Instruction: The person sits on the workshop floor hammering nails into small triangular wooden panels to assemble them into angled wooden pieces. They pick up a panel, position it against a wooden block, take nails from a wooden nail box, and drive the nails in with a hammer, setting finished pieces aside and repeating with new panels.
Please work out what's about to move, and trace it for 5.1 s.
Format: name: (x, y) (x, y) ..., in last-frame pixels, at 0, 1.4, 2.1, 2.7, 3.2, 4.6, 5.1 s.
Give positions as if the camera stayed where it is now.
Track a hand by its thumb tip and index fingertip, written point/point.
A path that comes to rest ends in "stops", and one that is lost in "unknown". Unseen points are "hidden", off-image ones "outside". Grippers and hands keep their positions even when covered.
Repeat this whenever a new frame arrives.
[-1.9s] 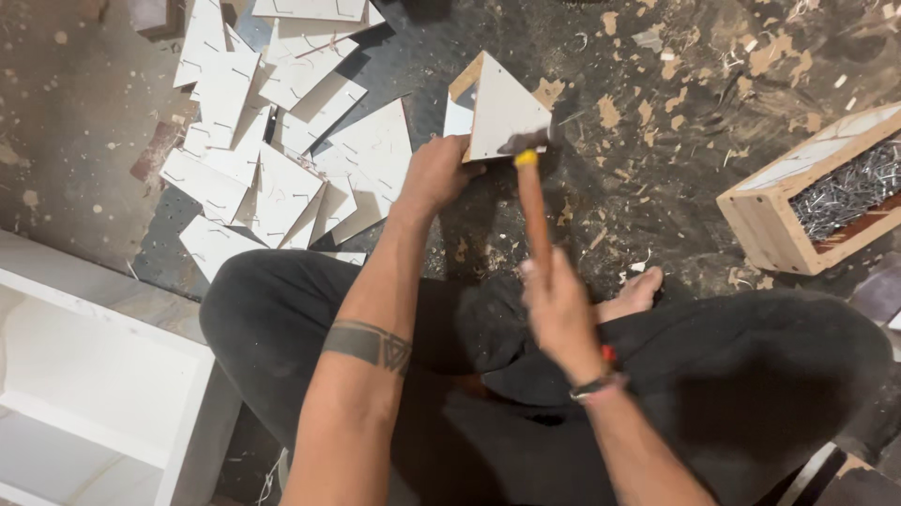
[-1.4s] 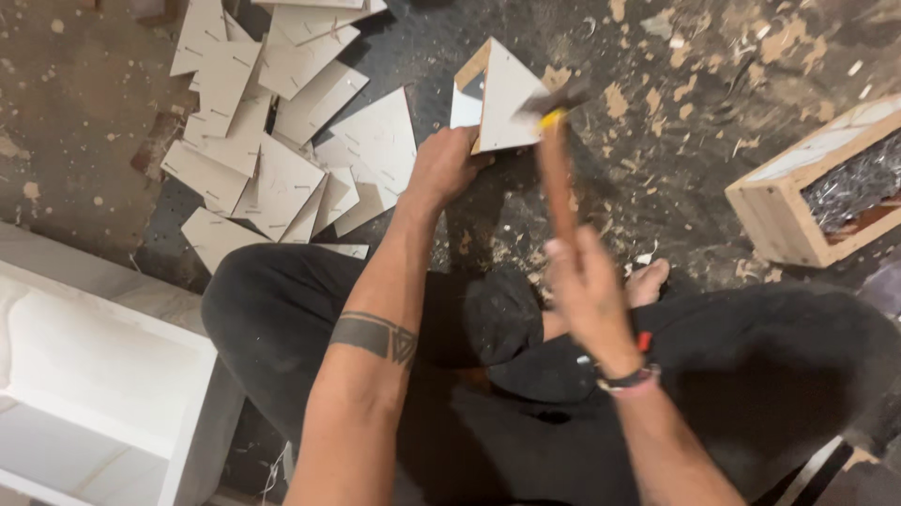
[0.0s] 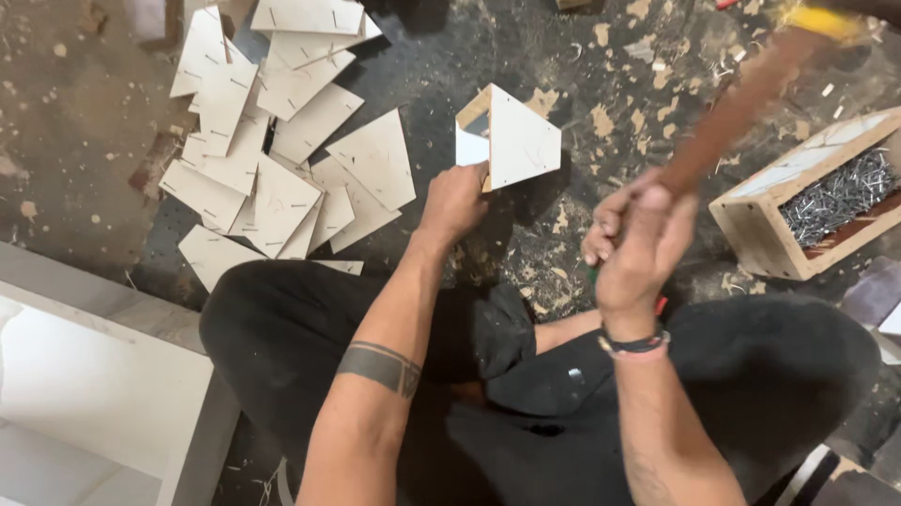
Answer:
hammer with yellow-banded wooden handle: (739, 105) (536, 153) (603, 116) (603, 180) (588, 179) (610, 148) (500, 188)
assembled tapered wooden box with white panels: (510, 138) (491, 126) (486, 126) (486, 168) (492, 167) (491, 173) (487, 178)
left hand: (482, 196)/(489, 175) (479, 182)/(476, 165) (473, 183)/(473, 163) (445, 170)/(430, 130) (463, 163)/(450, 142) (449, 173)/(446, 142) (443, 172)/(447, 150)
right hand: (643, 192)/(622, 201) (534, 195)/(527, 200) (582, 184)/(578, 202) (582, 222)/(573, 237) (570, 227)/(561, 238) (562, 209)/(553, 224) (511, 225)/(520, 229)

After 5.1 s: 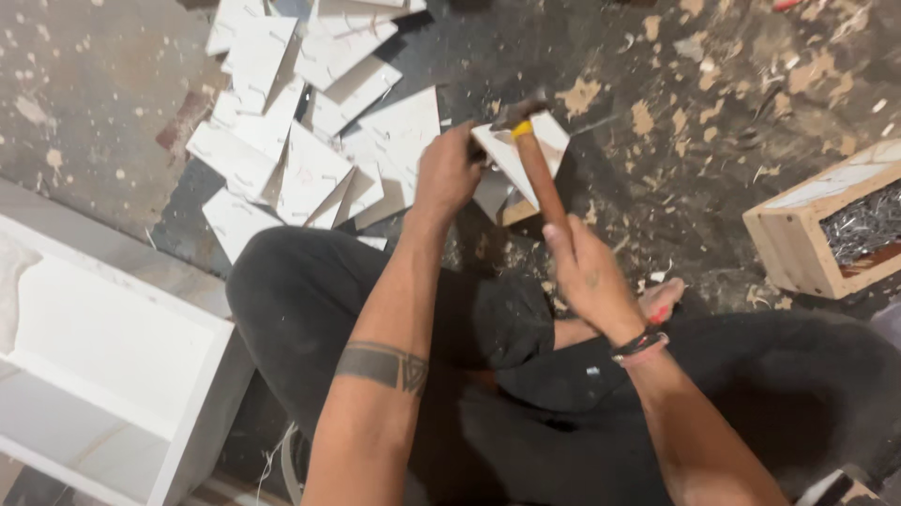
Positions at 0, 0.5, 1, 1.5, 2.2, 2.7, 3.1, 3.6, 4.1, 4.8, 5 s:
hammer with yellow-banded wooden handle: (539, 176) (550, 169) (693, 178) (635, 178) (645, 179) (610, 182) (878, 213) (818, 218) (675, 196) (709, 137) (687, 172)
assembled tapered wooden box with white panels: (521, 166) (517, 166) (498, 95) (549, 85) (545, 88) (549, 96) (547, 97) (542, 94) stops
left hand: (476, 156)/(483, 133) (485, 155)/(478, 142) (518, 168)/(547, 159) (545, 147)/(509, 111) (540, 141)/(533, 119) (537, 149)/(533, 124) (535, 149)/(531, 127) (530, 147)/(528, 118) (524, 149)/(520, 119) (529, 148)/(524, 116) (532, 149)/(526, 122)
right hand: (547, 215)/(554, 220) (567, 222)/(566, 247) (666, 220)/(639, 234) (622, 223)/(603, 241) (624, 223)/(614, 236) (596, 231)/(593, 240) (749, 229)/(718, 231) (708, 245)/(686, 240) (669, 282)/(623, 261) (666, 209)/(651, 228) (633, 242)/(619, 248)

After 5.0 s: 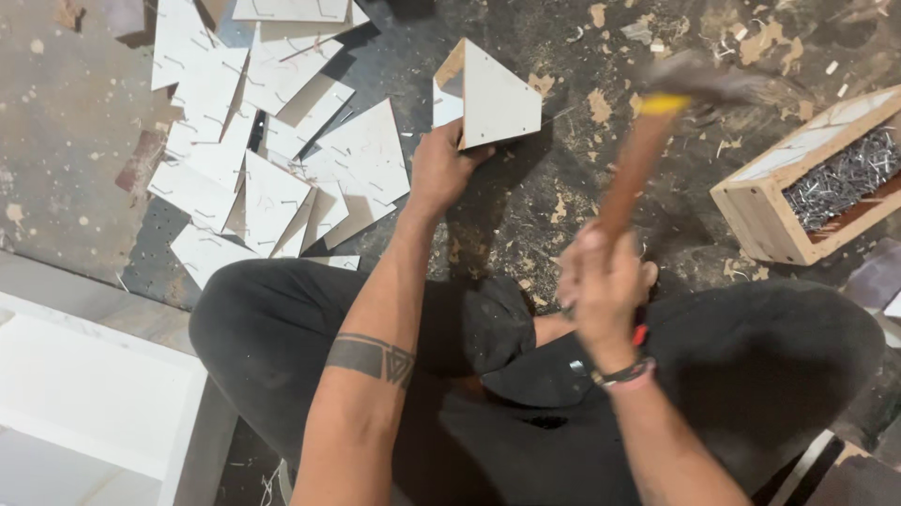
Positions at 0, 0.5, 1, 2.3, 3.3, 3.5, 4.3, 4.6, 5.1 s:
hammer with yellow-banded wooden handle: (636, 162) (778, 246) (632, 202) (728, 236) (593, 185) (595, 178) (560, 159) (674, 185) (538, 165)
assembled tapered wooden box with white panels: (487, 96) (485, 96) (481, 97) (484, 100) (507, 149) (518, 146) (505, 140) (508, 138) (484, 133)
left hand: (490, 151)/(481, 124) (489, 151)/(481, 126) (488, 151)/(480, 126) (489, 155)/(482, 132) (487, 161)/(477, 130) (514, 152)/(495, 131) (480, 130)/(497, 174) (478, 125)/(492, 163) (472, 126)/(488, 161)
right hand: (592, 236)/(582, 243) (670, 258)/(626, 249) (583, 241)/(573, 234) (648, 244)/(589, 247) (575, 231)/(560, 247) (570, 239)/(558, 242) (550, 209)/(547, 217) (580, 221)/(566, 215) (547, 205)/(545, 219)

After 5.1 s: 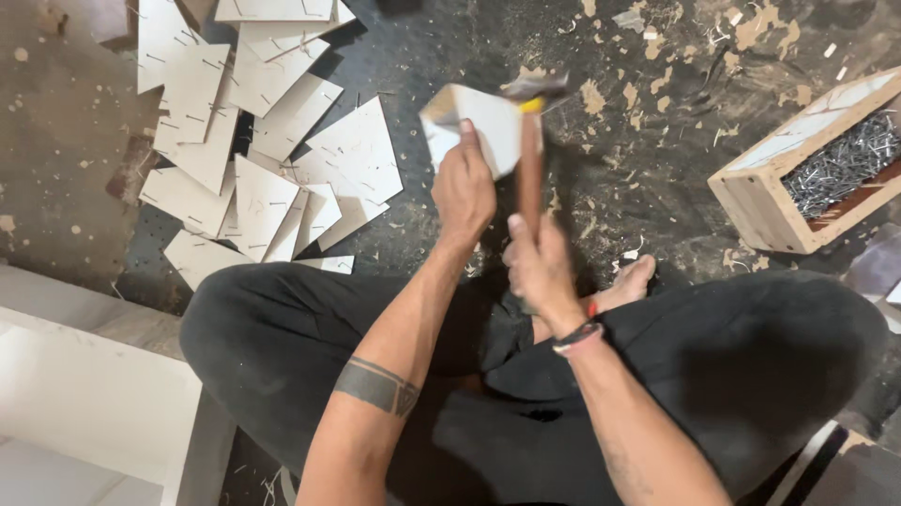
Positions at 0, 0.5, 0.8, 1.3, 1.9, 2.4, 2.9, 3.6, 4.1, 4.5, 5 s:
hammer with yellow-banded wooden handle: (531, 162) (568, 156) (621, 163) (546, 158) (668, 101) (783, 165) (631, 132) (618, 146) (618, 146) (618, 146) (565, 158)
assembled tapered wooden box with white panels: (476, 129) (483, 127) (485, 127) (469, 126) (470, 126) (469, 126) (463, 125) (597, 195) (566, 196) outside outside
left hand: (463, 123)/(481, 157) (481, 126)/(478, 140) (483, 126)/(476, 143) (471, 122)/(468, 139) (470, 123)/(465, 138) (469, 124)/(466, 141) (465, 125)/(457, 131) (573, 221)/(571, 210) (533, 193)/(540, 188) (589, 200)/(603, 201) (542, 226)/(548, 219)
right hand: (541, 202)/(540, 215) (566, 216)/(554, 223) (560, 206)/(552, 214) (561, 192)/(553, 209) (623, 191)/(605, 195) (684, 204)/(641, 203) (596, 197)/(584, 215) (631, 200)/(643, 179) (602, 275)/(666, 181) outside outside

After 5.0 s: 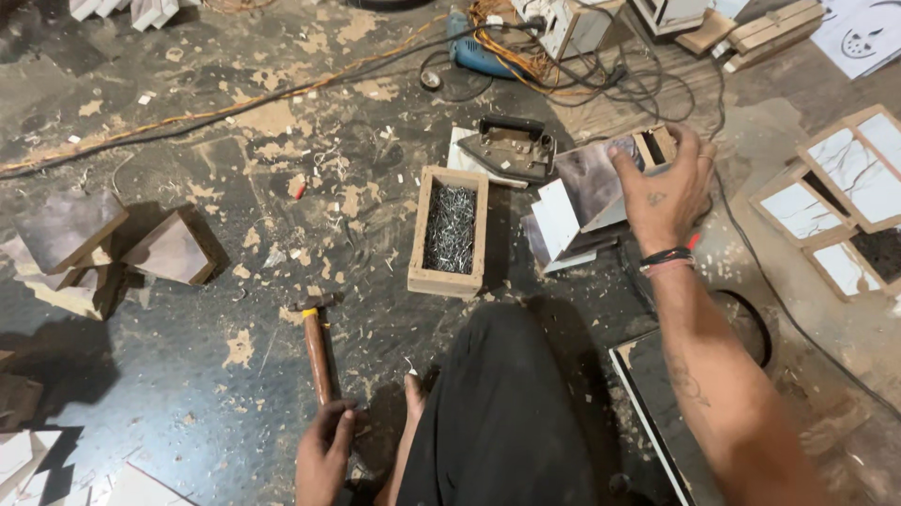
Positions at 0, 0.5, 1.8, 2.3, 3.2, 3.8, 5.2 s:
hammer with yellow-banded wooden handle: (320, 363) (308, 373) (288, 383) stops
assembled tapered wooden box with white panels: (608, 176) (533, 235) hidden hidden hidden hidden hidden
white trapezoid panel with nails: (145, 491) (145, 491) (179, 456) (183, 458) (259, 473) (227, 400) (252, 346)
gray-brown trapezoid wooden block: (172, 250) (172, 250) (166, 276) (170, 356) (173, 357) (237, 443) (238, 409)
left hand: (348, 416)/(352, 405) (346, 402)/(346, 391) (235, 430)/(226, 398) (233, 447)/(161, 432) (226, 460)/(206, 448) (183, 435)/(182, 419) (258, 455)/(200, 416)
right hand: (615, 156)/(668, 131) (449, 263)/(446, 243) (223, 343)/(192, 302) (227, 392)/(219, 341) (223, 380)/(208, 330) (286, 392)/(274, 379) (298, 375)/(297, 332)

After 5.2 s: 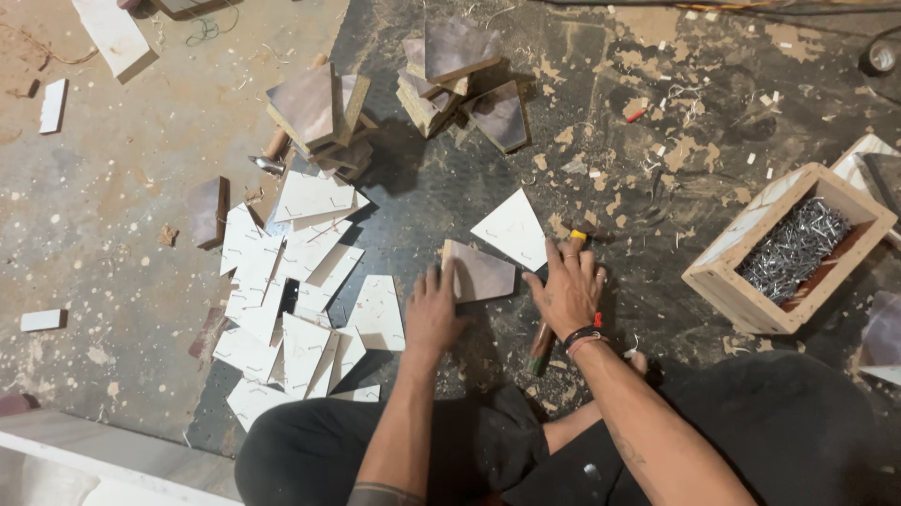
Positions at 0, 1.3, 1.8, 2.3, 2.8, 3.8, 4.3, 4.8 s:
white trapezoid panel with nails: (512, 229) (501, 247) stops
gray-brown trapezoid wooden block: (479, 273) (487, 281) (486, 277) (492, 279) stops
left hand: (465, 316)/(449, 257) (455, 268)/(454, 250) (459, 269)/(452, 252) (478, 277)/(453, 255) (487, 266)/(460, 244) (488, 275)/(466, 242) stops
right hand: (527, 278)/(551, 242) (528, 283)/(534, 257) (518, 284)/(532, 251) (523, 290)/(534, 256) (521, 291)/(535, 257) (521, 292)/(536, 258) (523, 295)/(537, 259) (530, 298)/(531, 291)

